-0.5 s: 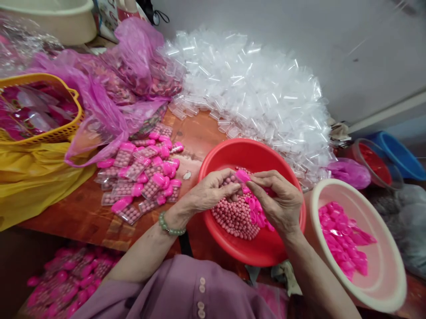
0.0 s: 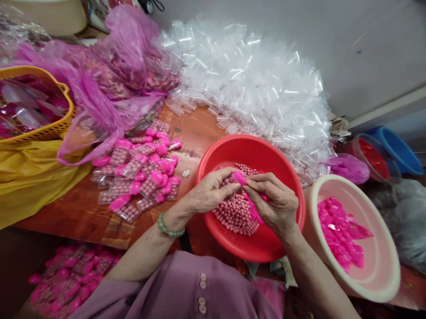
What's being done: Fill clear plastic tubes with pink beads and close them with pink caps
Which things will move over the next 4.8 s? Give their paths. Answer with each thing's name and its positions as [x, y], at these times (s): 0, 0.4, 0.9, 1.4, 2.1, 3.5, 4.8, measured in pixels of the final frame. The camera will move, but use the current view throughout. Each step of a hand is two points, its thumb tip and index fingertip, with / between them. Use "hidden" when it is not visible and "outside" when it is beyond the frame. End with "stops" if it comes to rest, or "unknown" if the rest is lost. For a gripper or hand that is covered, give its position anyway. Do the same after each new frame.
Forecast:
left hand: [246, 184]/[240, 188] [249, 178]/[247, 182] [245, 186]/[242, 184] [247, 186]/[241, 189] [243, 187]/[240, 189] [255, 182]/[246, 186] [250, 180]/[242, 191]
right hand: [244, 187]/[242, 187] [250, 187]/[254, 173] [243, 180]/[237, 165] [245, 176]/[242, 164] [243, 182]/[237, 169] [243, 177]/[238, 163] [226, 188]/[239, 161]

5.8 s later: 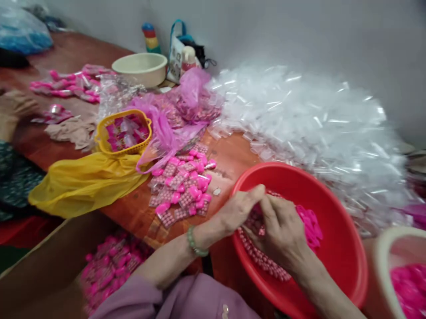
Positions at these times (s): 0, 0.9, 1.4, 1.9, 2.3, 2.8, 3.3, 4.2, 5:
clear tube for pink beads: hidden [262, 147] [287, 180] [264, 190] [262, 192] [262, 205] [261, 245] [293, 237] [284, 218]
clear tube for pink beads: hidden hidden hidden hidden [258, 147] [244, 149] [240, 161] hidden [271, 224]
left hand: [267, 187]/[271, 211] [242, 160]/[240, 161] [265, 150]/[264, 143] [266, 162]/[268, 159] [272, 168]/[271, 162] [242, 153]/[241, 151] [239, 165]/[240, 163] [286, 245]/[297, 224] [291, 233]/[292, 223]
right hand: [244, 221]/[261, 191] [262, 152]/[265, 147] [281, 183]/[277, 177] [263, 179]/[266, 188] [260, 183]/[261, 188] [257, 201]/[264, 207] [251, 241]/[260, 241] [284, 224]/[289, 233] [301, 232]/[294, 228]

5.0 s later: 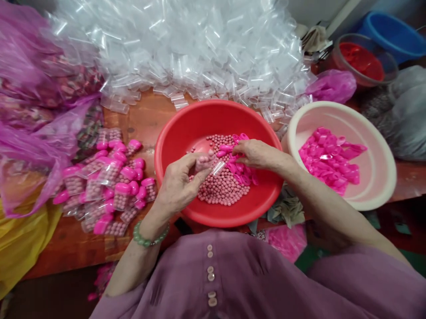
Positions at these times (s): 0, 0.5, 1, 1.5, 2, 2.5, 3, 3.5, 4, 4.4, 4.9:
clear tube for pink beads: [204, 162] [200, 164] [191, 162] [195, 169] [189, 164] [184, 154] [184, 155] [184, 155] [187, 162] [185, 156] [185, 157]
pink plastic cap: hidden hidden hidden [246, 159] [231, 142] [211, 157] [210, 152] [213, 136] [192, 139] [195, 129] [198, 139]
left hand: [213, 171]/[214, 161] [212, 168]/[212, 168] [205, 168]/[204, 166] [207, 170]/[203, 173] [205, 167]/[205, 166] [201, 155]/[200, 151] [183, 146]/[198, 149] [176, 143]/[195, 147] [191, 163]/[202, 154] [192, 162]/[201, 149] [194, 162]/[200, 151]
right hand: [238, 158]/[234, 159] [230, 166]/[230, 165] [234, 166]/[234, 170] [243, 161]/[242, 160] [227, 147]/[226, 136] [211, 160]/[206, 152] [205, 160]/[206, 154] [205, 135]/[209, 130] [190, 138]/[187, 134] [192, 130]/[188, 123] [200, 140]/[194, 140]

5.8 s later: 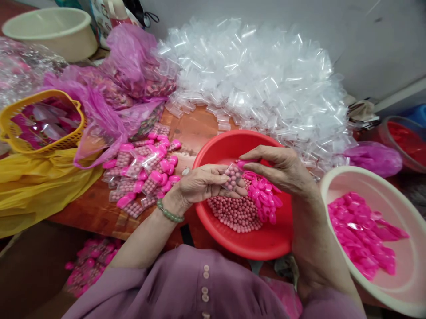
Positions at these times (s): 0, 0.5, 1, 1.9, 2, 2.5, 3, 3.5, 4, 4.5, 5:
clear tube for pink beads: [231, 176] [231, 171] [233, 165] [235, 166] [233, 163] [228, 162] [226, 163] [226, 162] [228, 162] [227, 161] [224, 155]
pink plastic cap: [242, 165] [251, 154] [251, 151] [249, 150] [249, 149] [245, 149] [239, 152] [243, 152] [234, 148] [231, 146] [228, 144]
left hand: [230, 181]/[244, 181] [234, 176]/[245, 164] [241, 173]/[245, 167] [243, 169]/[246, 162] [242, 168]/[245, 160] [236, 160]/[236, 165] [235, 171]/[232, 169] [236, 172]/[236, 166] [231, 160]/[231, 165] [233, 157]/[234, 163] [229, 153]/[230, 159]
right hand: [243, 167]/[239, 163] [250, 151]/[250, 144] [250, 150]/[251, 143] [249, 150]/[252, 143] [249, 149]/[252, 142] [244, 149]/[246, 142] [238, 152]/[239, 146] [243, 156]/[241, 151] [235, 145]/[237, 144] [233, 143]/[236, 146] [215, 165]/[226, 139]

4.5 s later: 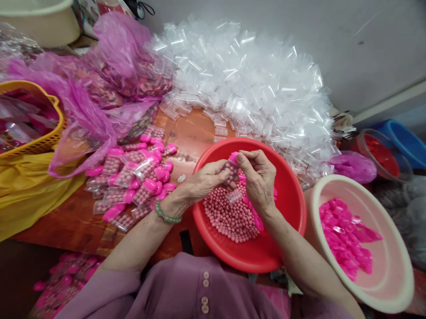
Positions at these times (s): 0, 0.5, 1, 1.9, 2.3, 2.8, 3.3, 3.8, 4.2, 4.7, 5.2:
clear tube for pink beads: [230, 173] [228, 167] [231, 173] [228, 173] [228, 174] [227, 173] [228, 177] [229, 175] [226, 176] [149, 158] hidden
pink plastic cap: [234, 158] [232, 155] [234, 159] [231, 160] [233, 164] [232, 163] [231, 163] [232, 161] [229, 163] [152, 146] hidden
left hand: [239, 171]/[237, 175] [235, 167]/[234, 171] [237, 172]/[238, 176] [236, 168]/[232, 174] [234, 173]/[233, 178] [235, 171]/[232, 179] [238, 171]/[235, 178] [237, 167]/[240, 175] [238, 167]/[235, 175] [155, 155]/[153, 138] [207, 176]/[214, 164]
right hand: [237, 155]/[239, 157] [218, 177]/[229, 149] [222, 178]/[229, 149] [221, 177]/[228, 149] [234, 164]/[231, 157] [222, 180]/[225, 154] [223, 180]/[225, 152] [221, 180]/[230, 151] [220, 181]/[226, 152] [230, 174]/[230, 159] [236, 178]/[235, 179]

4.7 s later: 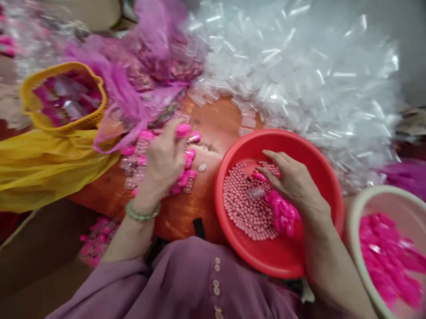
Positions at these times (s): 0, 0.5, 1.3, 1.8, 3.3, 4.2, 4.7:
clear tube for pink beads: [256, 192] [256, 192] [252, 168] [235, 180] [289, 209] [296, 211] [291, 210]
left hand: [185, 140]/[184, 123] [234, 168]/[242, 156] [227, 166]/[240, 160] [229, 166]/[241, 162] [277, 205]/[273, 197] [280, 208]/[274, 189] [278, 210]/[281, 195]
right hand: [258, 168]/[259, 152] [260, 175]/[259, 175] [253, 167]/[250, 163] [235, 180]/[229, 181] [285, 216]/[279, 194] [272, 213]/[266, 195] [268, 211]/[268, 198]

